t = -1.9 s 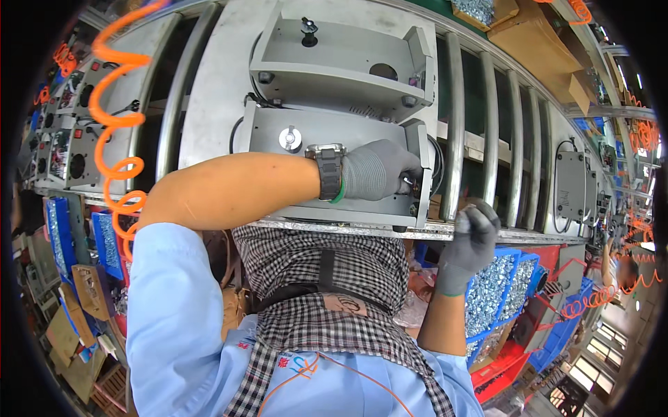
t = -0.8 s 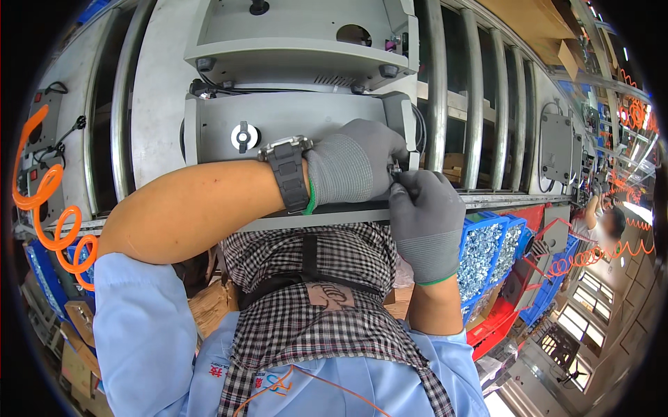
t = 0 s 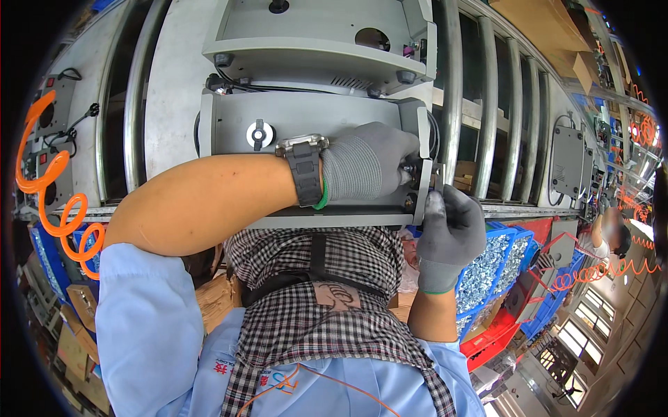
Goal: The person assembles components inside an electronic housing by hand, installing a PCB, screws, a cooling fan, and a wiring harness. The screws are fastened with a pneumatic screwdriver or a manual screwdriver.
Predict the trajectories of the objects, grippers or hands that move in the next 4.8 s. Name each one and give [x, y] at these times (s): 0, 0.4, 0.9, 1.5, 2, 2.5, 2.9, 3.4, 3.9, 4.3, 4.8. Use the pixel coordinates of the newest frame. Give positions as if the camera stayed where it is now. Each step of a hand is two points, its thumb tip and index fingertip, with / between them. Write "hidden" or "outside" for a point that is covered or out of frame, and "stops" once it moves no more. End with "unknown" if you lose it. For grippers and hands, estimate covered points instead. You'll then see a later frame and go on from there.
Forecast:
small flat metal plate: [438, 179] [420, 186] [405, 171] [427, 187] [427, 182] [411, 178] [409, 168] [410, 170] [401, 176] hidden hidden
left hand: [403, 176]/[400, 159] [404, 175]/[397, 157] [393, 174]/[400, 152] [385, 170]/[396, 154] [398, 170]/[399, 150] [395, 172]/[395, 157] [393, 172]/[400, 153] [395, 177]/[400, 157] [392, 181]/[394, 165] [384, 184]/[384, 170] [375, 173]/[378, 161]
right hand: [431, 197]/[439, 191] [415, 205]/[425, 196] [407, 186]/[412, 182] [418, 207]/[429, 199] [418, 203]/[428, 195] [412, 197]/[419, 188] [410, 188]/[414, 181] [410, 191]/[416, 184] [398, 196]/[402, 192] [427, 181]/[434, 163] [425, 168]/[425, 148]

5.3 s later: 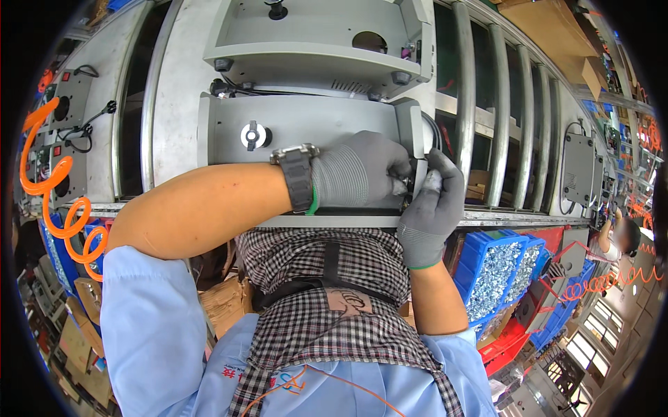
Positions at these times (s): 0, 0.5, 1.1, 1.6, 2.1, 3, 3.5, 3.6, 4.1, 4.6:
small silver nut: hidden hidden hidden hidden hidden hidden [433, 123] [424, 142] hidden hidden
left hand: [396, 186]/[396, 173] [406, 189]/[392, 175] [370, 192]/[376, 174] [365, 162]/[365, 158] [377, 146]/[380, 134] [448, 162]/[450, 164] [430, 134]/[428, 120] [423, 148]/[417, 132] [412, 208]/[397, 196] [416, 204]/[400, 203]
right hand: [436, 175]/[434, 155] [444, 177]/[439, 158] [392, 178]/[408, 155] [471, 224]/[480, 222] [480, 260]/[480, 260] [442, 162]/[454, 149] [432, 183]/[446, 159] [426, 179]/[433, 167] [429, 173]/[434, 164] [428, 172]/[434, 167]

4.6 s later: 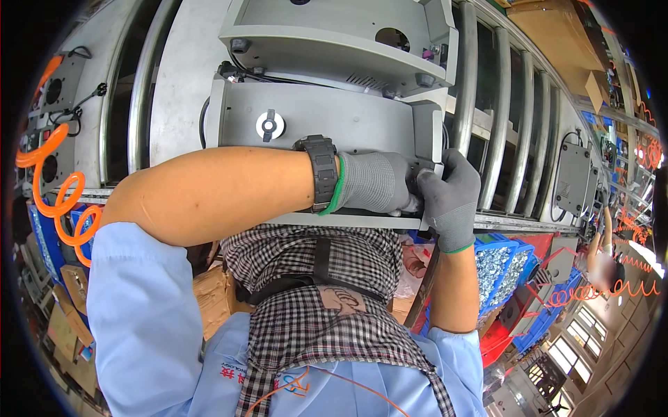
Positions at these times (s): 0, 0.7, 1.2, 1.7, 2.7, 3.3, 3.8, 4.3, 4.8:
left hand: [409, 203]/[392, 200] [414, 211]/[395, 200] [413, 209]/[391, 200] [389, 202]/[387, 194] [409, 207]/[394, 195] [432, 184]/[415, 170] [199, 67]/[185, 72] unknown
right hand: [424, 172]/[429, 166] [426, 169]/[431, 164] [424, 172]/[428, 166] [400, 168]/[412, 159] [415, 169]/[421, 161] [434, 174]/[435, 163] [428, 66]/[449, 54] [405, 72]/[422, 60] [406, 59]/[444, 45]

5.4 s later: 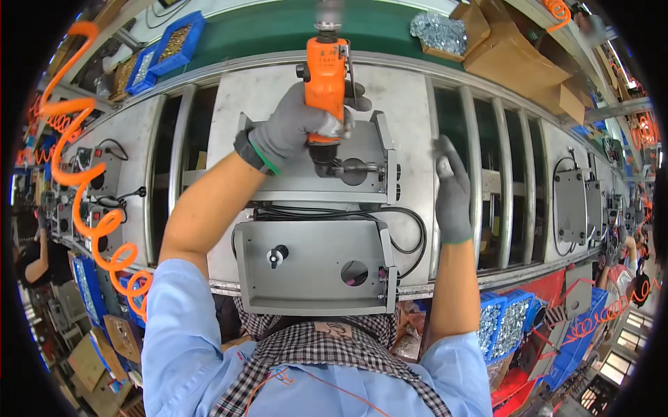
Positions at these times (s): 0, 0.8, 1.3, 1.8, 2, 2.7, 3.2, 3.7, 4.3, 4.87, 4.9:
orange pneumatic angle screwdriver: [326, 89] [342, 103] [352, 115] [358, 112] [350, 119] [338, 217] [331, 215] [338, 209] [364, 236] [333, 224] [336, 223]
left hand: [342, 123]/[364, 87] [354, 138]/[368, 111] [355, 155]/[370, 123] [360, 161]/[374, 128] [360, 157]/[373, 135] [352, 266]/[366, 212] [349, 256]/[364, 219] [350, 246]/[362, 218] [358, 277]/[367, 256] [346, 268]/[355, 237] [347, 267]/[358, 241]
right hand: [431, 160]/[439, 137] [396, 163]/[396, 140] [396, 166]/[395, 144] [398, 164]/[397, 138] [393, 168]/[392, 142] [408, 267]/[390, 228] [391, 266]/[390, 229] [395, 273]/[389, 231] [389, 273]/[388, 231] stops

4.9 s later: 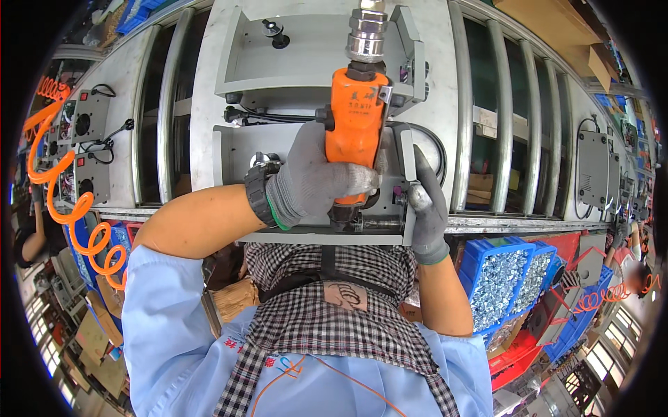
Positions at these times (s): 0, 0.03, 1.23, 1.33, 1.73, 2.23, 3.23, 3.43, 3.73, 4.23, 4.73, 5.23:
left hand: [371, 180]/[381, 145] [373, 178]/[386, 147] [508, 122]/[522, 108] [494, 167]/[508, 158] [462, 130]/[473, 119] [458, 157]/[471, 149] [423, 224]/[433, 201] [398, 200]/[407, 188] [393, 74]/[396, 66] [393, 94]/[392, 90] [398, 96]/[394, 89] [404, 91]/[401, 71]
right hand: [418, 188]/[408, 146] [419, 189]/[412, 146] [409, 203]/[426, 179] [451, 266]/[463, 262] [426, 368]/[426, 370] [430, 378]/[428, 378] [442, 214]/[442, 206] [421, 191]/[421, 181] [462, 123]/[462, 111] [448, 69]/[448, 61] [423, 59]/[422, 53] [431, 94]/[434, 81]

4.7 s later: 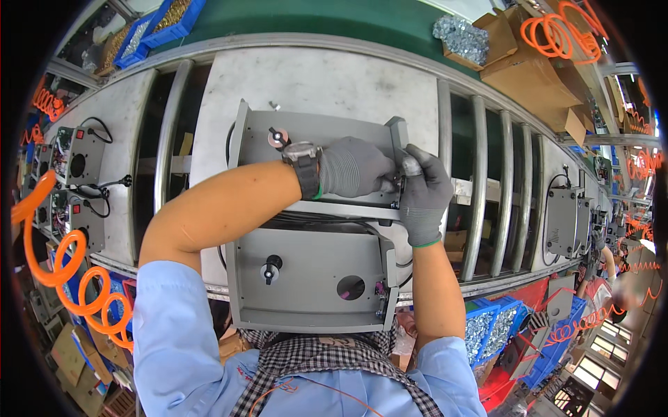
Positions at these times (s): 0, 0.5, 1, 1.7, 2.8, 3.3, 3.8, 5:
left hand: [383, 187]/[379, 178] [390, 193]/[389, 171] [368, 279]/[359, 272] [374, 277]/[370, 265] [259, 343]/[261, 339] [290, 321]/[293, 324] [286, 308]/[290, 306] [282, 413]/[284, 408]
right hand: [409, 158]/[409, 149] [414, 202]/[417, 186] [407, 265]/[415, 240] [397, 264]/[403, 240] [292, 308]/[277, 297] [329, 296]/[315, 291] [323, 298]/[306, 299] [274, 341]/[238, 328]

